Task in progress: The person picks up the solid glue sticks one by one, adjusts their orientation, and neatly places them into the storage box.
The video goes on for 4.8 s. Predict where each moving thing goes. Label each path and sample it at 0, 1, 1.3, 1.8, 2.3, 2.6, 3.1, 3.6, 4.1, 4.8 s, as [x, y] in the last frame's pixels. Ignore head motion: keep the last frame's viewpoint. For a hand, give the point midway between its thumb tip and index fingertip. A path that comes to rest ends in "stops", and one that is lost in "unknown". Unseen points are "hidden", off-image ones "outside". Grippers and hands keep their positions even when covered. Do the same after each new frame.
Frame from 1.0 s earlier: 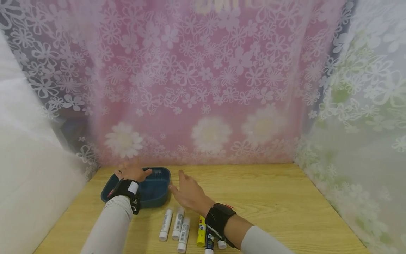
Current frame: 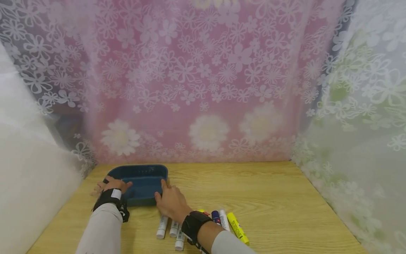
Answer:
dark teal plastic storage box: [136, 185] [163, 180] [174, 180] [189, 181] [198, 183] [200, 184] [201, 187] stops
right hand: [161, 186] [191, 180] [203, 179] [219, 181] [228, 183] [231, 185] [232, 187] stops

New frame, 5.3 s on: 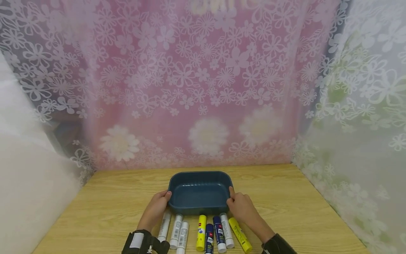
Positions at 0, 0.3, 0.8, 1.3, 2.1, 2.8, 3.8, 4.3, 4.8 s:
yellow glue stick: [240, 235] [240, 235] [240, 235] [240, 235] [240, 235] [240, 234] [241, 231] [241, 213] [232, 190]
right hand: [232, 192] [232, 193] [233, 191] [235, 192] [238, 221] [239, 229] [242, 228] [241, 210] [233, 189]

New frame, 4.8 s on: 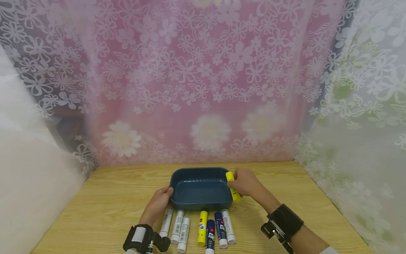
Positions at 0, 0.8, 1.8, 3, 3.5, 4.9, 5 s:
yellow glue stick: [233, 187] [222, 184] [223, 189] hidden hidden hidden hidden
right hand: [234, 186] [223, 183] [221, 186] [221, 185] [222, 184] [224, 172] [224, 172]

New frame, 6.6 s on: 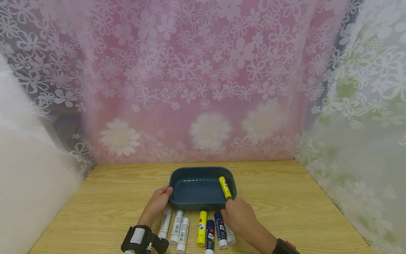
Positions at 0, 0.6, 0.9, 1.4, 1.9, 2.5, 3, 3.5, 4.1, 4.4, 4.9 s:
white glue stick: [230, 230] [229, 228] [230, 227] [233, 226] [233, 225] [233, 226] [234, 223] [235, 220] [233, 208] [230, 196] [226, 175]
right hand: [228, 213] [228, 214] [230, 220] [232, 221] [232, 220] [232, 220] [233, 217] [233, 216] [232, 206] [230, 193] [224, 174]

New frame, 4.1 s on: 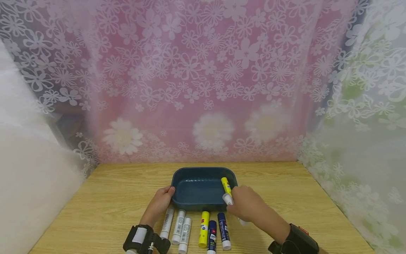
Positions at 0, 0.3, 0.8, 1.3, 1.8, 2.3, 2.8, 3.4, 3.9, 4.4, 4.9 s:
white glue stick: [235, 210] [232, 197] [229, 176] [226, 173] [223, 181] [222, 185] [222, 186] [222, 187] stops
right hand: [235, 207] [233, 194] [227, 174] [226, 172] [222, 179] [223, 183] stops

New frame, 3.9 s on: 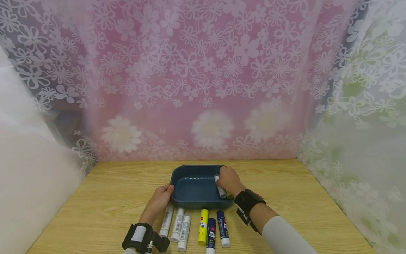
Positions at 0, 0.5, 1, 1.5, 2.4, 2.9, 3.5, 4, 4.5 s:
right hand: [222, 181] [221, 182] [221, 181] [221, 181] [222, 182] [223, 182] [223, 181] [225, 175] [225, 173]

